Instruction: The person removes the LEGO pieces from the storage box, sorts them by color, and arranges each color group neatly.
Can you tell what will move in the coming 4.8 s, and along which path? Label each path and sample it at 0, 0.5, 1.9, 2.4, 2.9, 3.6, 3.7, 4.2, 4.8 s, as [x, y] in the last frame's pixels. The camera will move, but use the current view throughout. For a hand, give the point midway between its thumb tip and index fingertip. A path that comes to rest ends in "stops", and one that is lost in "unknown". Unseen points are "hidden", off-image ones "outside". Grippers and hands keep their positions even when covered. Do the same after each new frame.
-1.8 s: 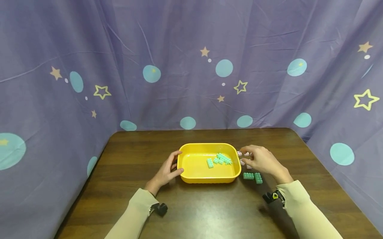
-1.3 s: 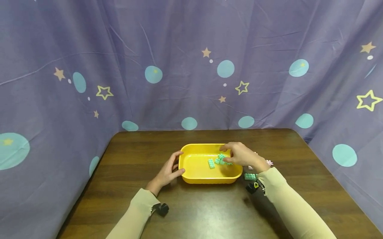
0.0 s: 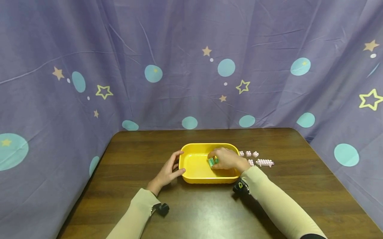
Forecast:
green rectangular LEGO brick: [211, 162] [214, 157] [260, 161] [270, 170] [268, 175] stops
right hand: [206, 163] [209, 158] [255, 161] [264, 170] [263, 176] [263, 177] [263, 176] [263, 177] [241, 154]

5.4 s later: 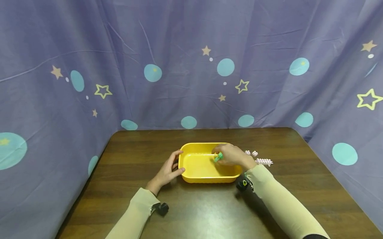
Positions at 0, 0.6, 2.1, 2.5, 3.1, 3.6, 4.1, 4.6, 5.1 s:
small green square LEGO brick: [217, 159] [217, 159] [226, 154] [240, 154] [268, 161] [275, 172] stops
right hand: [210, 158] [211, 160] [219, 156] [233, 156] [261, 163] [268, 172] [267, 174] [267, 174] [260, 159]

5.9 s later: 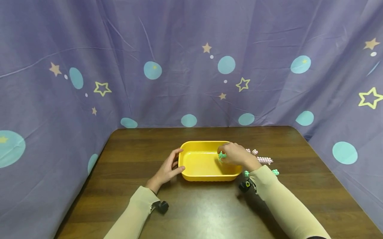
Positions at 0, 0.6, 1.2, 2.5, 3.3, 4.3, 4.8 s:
small green square LEGO brick: [222, 159] [221, 158] [222, 160] [241, 161] [250, 179] [249, 185] [249, 185]
right hand: [216, 157] [217, 159] [219, 160] [235, 163] [245, 180] [244, 187] [244, 187]

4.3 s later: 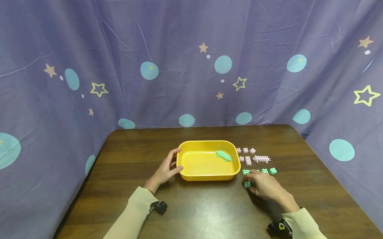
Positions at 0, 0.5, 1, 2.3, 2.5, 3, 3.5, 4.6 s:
long green LEGO piece with pegs: [224, 155] [224, 155] [224, 155] [219, 154] [219, 154] [217, 153] [219, 150] [257, 174]
right hand: [242, 186] [242, 186] [235, 163] [215, 154] [215, 154] [214, 154] [213, 150] [250, 172]

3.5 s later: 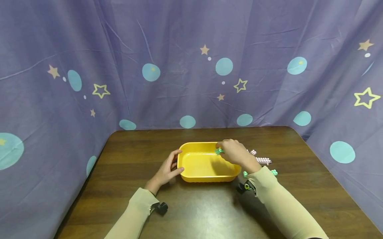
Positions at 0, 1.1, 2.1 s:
long green LEGO piece with pegs: [220, 151] [258, 176] [265, 188]
right hand: [214, 152] [250, 174] [257, 188]

